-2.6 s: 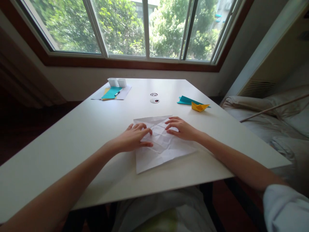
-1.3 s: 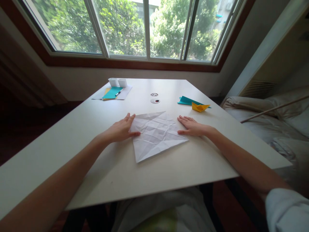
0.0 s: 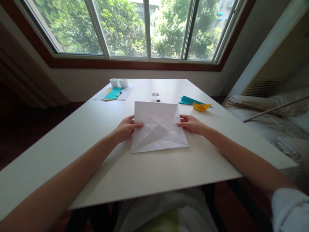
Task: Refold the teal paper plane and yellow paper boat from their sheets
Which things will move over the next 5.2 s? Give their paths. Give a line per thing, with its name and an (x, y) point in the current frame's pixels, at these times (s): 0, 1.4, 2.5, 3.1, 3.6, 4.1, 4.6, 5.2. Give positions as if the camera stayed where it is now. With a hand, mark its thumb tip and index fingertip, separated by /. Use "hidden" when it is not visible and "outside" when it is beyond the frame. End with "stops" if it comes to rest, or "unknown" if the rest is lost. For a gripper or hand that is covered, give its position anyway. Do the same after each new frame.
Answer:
creased white square paper: (158, 127) (164, 134) (162, 136) (162, 135) (160, 135) (161, 131) stops
left hand: (145, 125)/(143, 117) (153, 140)/(159, 134) (162, 144)/(159, 127) (162, 143)/(158, 127) (148, 148)/(143, 128) (142, 146)/(143, 124) (141, 146)/(145, 126) (140, 134)/(140, 121)
right hand: (177, 124)/(175, 116) (176, 130)/(170, 130) (167, 143)/(160, 129) (166, 144)/(161, 127) (175, 145)/(171, 123) (183, 143)/(173, 122) (183, 132)/(174, 123) (182, 118)/(181, 112)

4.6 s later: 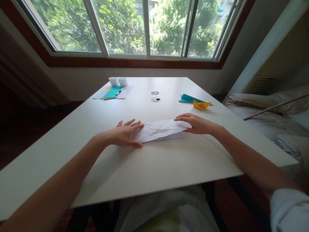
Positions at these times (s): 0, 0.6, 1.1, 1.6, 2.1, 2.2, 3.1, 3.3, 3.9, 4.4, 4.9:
creased white square paper: (162, 130) (161, 130) (162, 128) (159, 130) (159, 131) (159, 131) (159, 131) (160, 130) (163, 135) stops
left hand: (141, 145)/(145, 125) (139, 133)/(140, 120) (144, 132)/(145, 125) (152, 137)/(153, 131) (141, 123)/(137, 119) (139, 123)/(134, 122) (142, 122)/(139, 115) (142, 126)/(133, 110) (140, 130)/(143, 130) (152, 136)/(158, 133) (163, 146)/(161, 134)
right hand: (183, 131)/(174, 121) (182, 116)/(181, 111) (180, 123)/(177, 112) (175, 142)/(172, 136) (179, 123)/(178, 119) (180, 122)/(180, 117) (179, 128)/(178, 119) (180, 128)/(179, 117) (185, 125)/(180, 127) (174, 133)/(169, 130) (168, 147)/(162, 132)

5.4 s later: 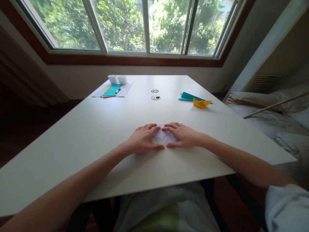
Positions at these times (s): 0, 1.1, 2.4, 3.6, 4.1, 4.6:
creased white square paper: (163, 136) (161, 136) (157, 131) (161, 129) stops
left hand: (164, 148)/(161, 128) (144, 149)/(143, 129) (140, 120)/(140, 121) (136, 130)/(136, 117) (133, 128)/(128, 128) (132, 124)/(132, 124)
right hand: (168, 147)/(162, 129) (181, 143)/(176, 127) (178, 140)/(171, 130) (185, 127)/(186, 124) (186, 126)/(189, 124) (188, 123)/(188, 122)

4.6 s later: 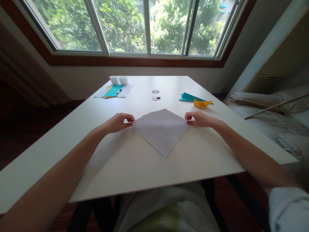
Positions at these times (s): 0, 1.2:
creased white square paper: (162, 129) (164, 137)
left hand: (133, 124)/(133, 124) (152, 134)/(155, 131)
right hand: (188, 123)/(188, 122) (181, 126)/(182, 124)

